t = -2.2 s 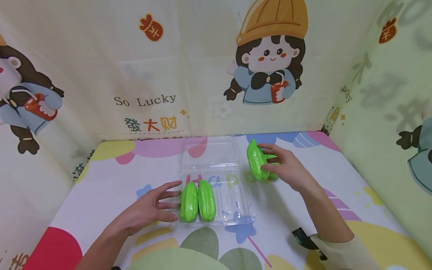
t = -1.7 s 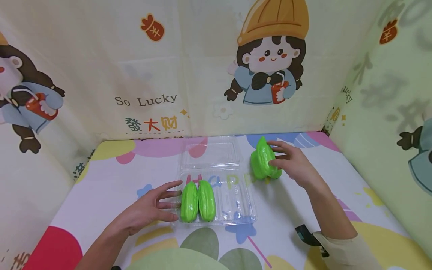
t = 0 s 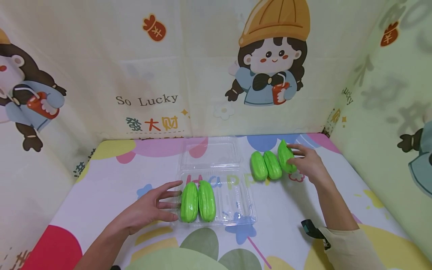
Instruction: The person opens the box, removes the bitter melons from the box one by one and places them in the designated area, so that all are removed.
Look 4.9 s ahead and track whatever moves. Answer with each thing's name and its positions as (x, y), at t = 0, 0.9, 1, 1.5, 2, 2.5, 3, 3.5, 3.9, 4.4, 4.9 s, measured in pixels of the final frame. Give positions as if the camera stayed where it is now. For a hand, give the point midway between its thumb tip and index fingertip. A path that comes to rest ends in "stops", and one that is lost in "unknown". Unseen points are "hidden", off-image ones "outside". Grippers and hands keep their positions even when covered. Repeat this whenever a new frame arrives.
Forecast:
right hand: (289, 154) (285, 160) (285, 160) (284, 159) (284, 157) (281, 153) (264, 154) (241, 157) (225, 163) (209, 183) (204, 198)

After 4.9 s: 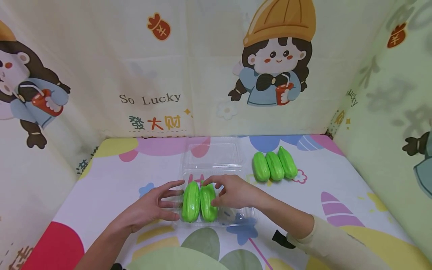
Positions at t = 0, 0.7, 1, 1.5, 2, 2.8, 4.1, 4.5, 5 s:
green bitter melon: (209, 202) (211, 203) (212, 202) (213, 201) (213, 200) (218, 198) (233, 194) (243, 192) (256, 189)
right hand: (206, 198) (205, 203) (205, 203) (207, 202) (208, 200) (213, 199) (231, 193) (241, 190) (254, 187)

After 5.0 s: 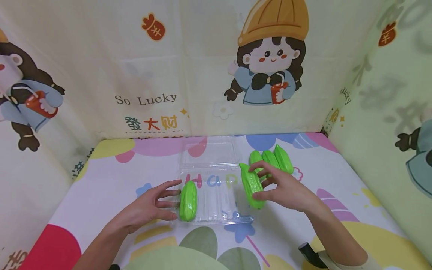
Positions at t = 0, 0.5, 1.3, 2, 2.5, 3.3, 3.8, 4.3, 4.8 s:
green bitter melon: (252, 187) (261, 185) (267, 188) (268, 197) (266, 199) (265, 200) (258, 200) (259, 201) (264, 201)
right hand: (250, 185) (260, 184) (265, 189) (265, 196) (264, 198) (263, 198) (261, 199) (264, 199) (269, 199)

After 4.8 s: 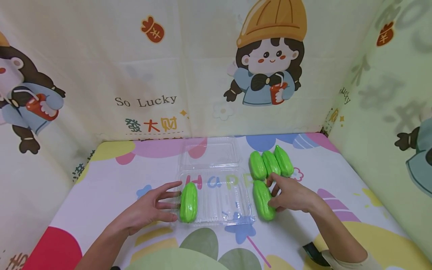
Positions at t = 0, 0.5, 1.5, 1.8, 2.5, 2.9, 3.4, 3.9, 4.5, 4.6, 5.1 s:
right hand: (269, 200) (268, 199) (240, 176) (225, 176) (199, 186) (192, 194) (188, 199) stops

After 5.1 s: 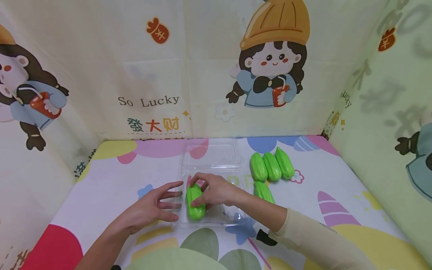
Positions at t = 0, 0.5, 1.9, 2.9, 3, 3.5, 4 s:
green bitter melon: (196, 202) (201, 202) (233, 198) (263, 198) (268, 199) (283, 200) (284, 201)
right hand: (189, 200) (195, 199) (232, 194) (265, 192) (269, 192) (284, 193) (284, 197)

